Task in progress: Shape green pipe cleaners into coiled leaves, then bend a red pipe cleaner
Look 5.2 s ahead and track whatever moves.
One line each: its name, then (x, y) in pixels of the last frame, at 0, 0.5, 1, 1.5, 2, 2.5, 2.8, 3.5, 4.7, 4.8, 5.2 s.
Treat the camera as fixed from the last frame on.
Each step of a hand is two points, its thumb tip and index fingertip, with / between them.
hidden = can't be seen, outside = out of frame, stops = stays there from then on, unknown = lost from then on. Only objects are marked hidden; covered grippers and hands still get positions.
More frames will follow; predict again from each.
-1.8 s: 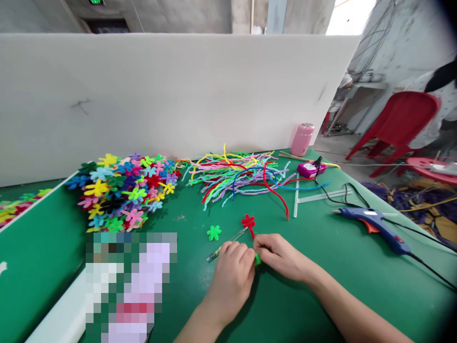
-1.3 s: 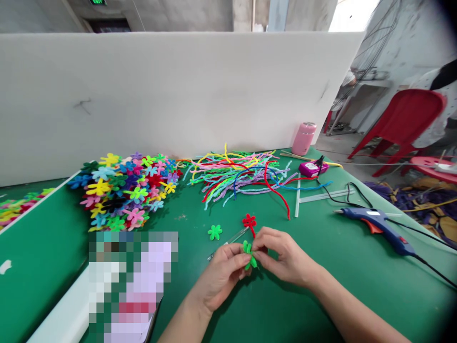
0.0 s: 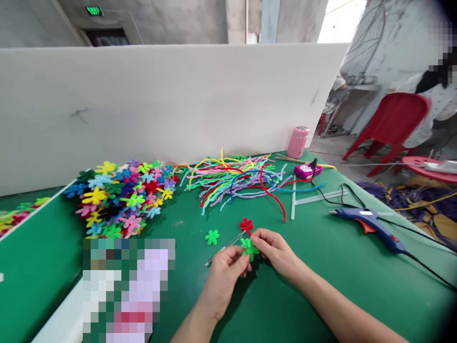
left hand: (251, 254)/(250, 258) (245, 258)/(250, 265) (247, 248)/(249, 248) (246, 247)/(244, 255) (247, 251)/(246, 252) (246, 251)/(244, 253) (243, 250)/(243, 255) (243, 251)/(246, 245) (245, 258)/(251, 261) (245, 259)/(252, 262) (242, 254)/(249, 256)
right hand: (251, 237)/(254, 247) (251, 247)/(250, 249) (252, 250)/(250, 254) (252, 247)/(250, 251) (251, 249)/(249, 252) (251, 245)/(253, 251) (249, 245)/(251, 252) (248, 242)/(252, 252) (259, 255)/(261, 260) (260, 256)/(262, 260) (255, 251)/(256, 256)

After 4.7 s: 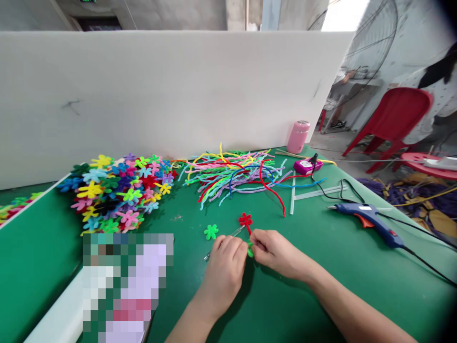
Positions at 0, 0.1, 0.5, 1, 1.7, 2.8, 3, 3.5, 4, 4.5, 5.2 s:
green pipe cleaner flower: (250, 251) (250, 251) (245, 244) (248, 250) (246, 244) (250, 253) (250, 257) (246, 245) (247, 254) (242, 253) (240, 247)
left hand: (244, 252)/(250, 255) (243, 253)/(250, 256) (241, 248)/(248, 250) (240, 251)/(247, 256) (242, 248)/(247, 252) (242, 256)/(245, 269) (242, 258)/(245, 269) (240, 250)/(246, 255) (239, 255)/(243, 267) (235, 256)/(238, 266) (244, 249)/(243, 256)
right hand: (258, 249)/(260, 254) (259, 250)/(261, 254) (254, 246)/(255, 250) (254, 247)/(252, 252) (248, 243)/(252, 249) (257, 256)/(262, 257) (259, 257)/(262, 259) (246, 245)/(251, 252) (255, 253)/(256, 259) (249, 251)/(250, 259) (246, 244)/(252, 252)

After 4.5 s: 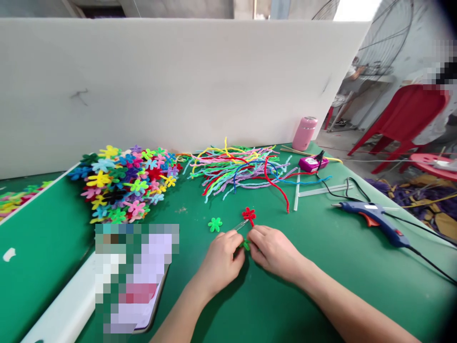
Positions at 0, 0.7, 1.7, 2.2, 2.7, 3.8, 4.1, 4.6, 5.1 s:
green pipe cleaner flower: (246, 245) (244, 239) (246, 233) (248, 240) (246, 233) (252, 244) (249, 242) (252, 247) (252, 247)
left hand: (239, 248)/(241, 258) (248, 241)/(247, 248) (244, 242)/(247, 241) (247, 245)/(250, 254) (244, 240)/(246, 248) (253, 247)/(254, 251) (253, 245)/(249, 249) (254, 238)/(254, 253) (251, 236)/(256, 247)
right hand: (252, 243)/(253, 252) (251, 237)/(256, 244) (254, 238)/(251, 246) (256, 243)/(254, 249) (253, 239)/(252, 244) (258, 233)/(259, 240) (256, 246)/(253, 239) stops

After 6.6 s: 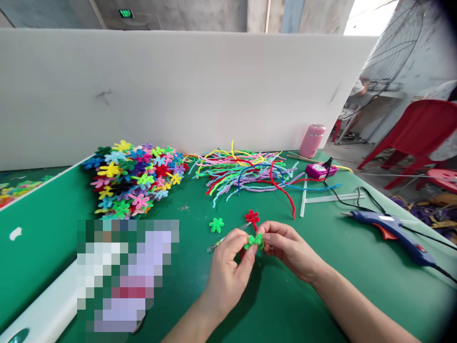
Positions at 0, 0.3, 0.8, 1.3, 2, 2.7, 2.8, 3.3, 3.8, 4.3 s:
green pipe cleaner flower: (253, 242) (252, 240) (255, 245) (255, 247) (258, 251) (257, 255) (257, 256) (257, 246) (259, 247) (264, 252)
left hand: (255, 244)/(257, 257) (255, 242)/(249, 257) (259, 242)/(259, 253) (259, 246)/(259, 255) (259, 243)/(263, 260) (256, 246)/(256, 267) (256, 247)/(255, 268) (258, 240)/(259, 254) (259, 244)/(261, 258) (265, 251)/(265, 264)
right hand: (260, 236)/(260, 240) (262, 235)/(256, 236) (261, 240)/(261, 244) (259, 244)/(261, 247) (259, 247)/(262, 251) (256, 257)/(262, 254) (256, 256)/(262, 255) (260, 237)/(259, 241) (260, 236)/(259, 241) (260, 237)/(257, 230)

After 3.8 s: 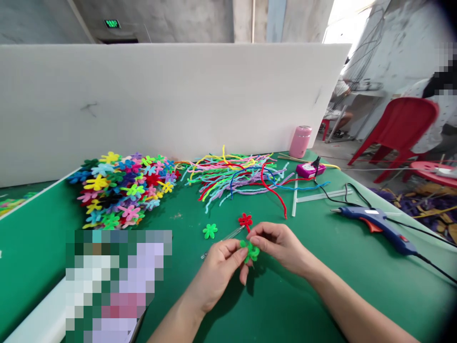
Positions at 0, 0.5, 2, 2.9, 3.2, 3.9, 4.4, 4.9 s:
left hand: (250, 248)/(252, 262) (256, 255)/(257, 268) (255, 250)/(254, 257) (248, 244)/(247, 254) (246, 245)/(246, 255) (248, 245)/(245, 254) (245, 252)/(249, 260) (247, 246)/(246, 253)
right hand: (250, 240)/(250, 244) (250, 241)/(248, 234) (256, 238)/(251, 241) (249, 247)/(243, 244) (247, 242)/(243, 245) (251, 248)/(246, 249) (253, 246)/(255, 254) (250, 249)/(246, 250)

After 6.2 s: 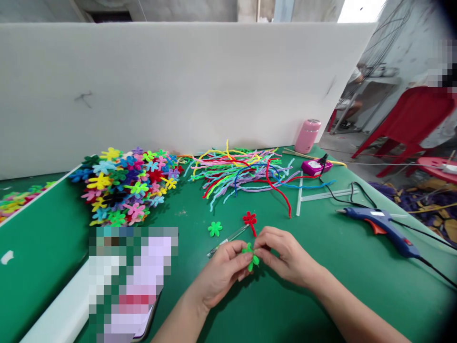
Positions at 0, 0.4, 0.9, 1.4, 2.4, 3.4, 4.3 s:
green pipe cleaner flower: (251, 256) (253, 250) (249, 255) (252, 254) (250, 242) (248, 243) (248, 245)
left hand: (257, 254)/(254, 261) (254, 254)/(256, 264) (255, 252)/(253, 258) (253, 257)/(254, 266) (251, 242)/(250, 252) (248, 247)/(251, 258) (250, 247)/(249, 261)
right hand: (256, 251)/(255, 256) (253, 244)/(260, 256) (257, 253)/(252, 252) (258, 250)/(263, 259) (255, 237)/(262, 247) (252, 242)/(257, 250) (254, 241)/(256, 246)

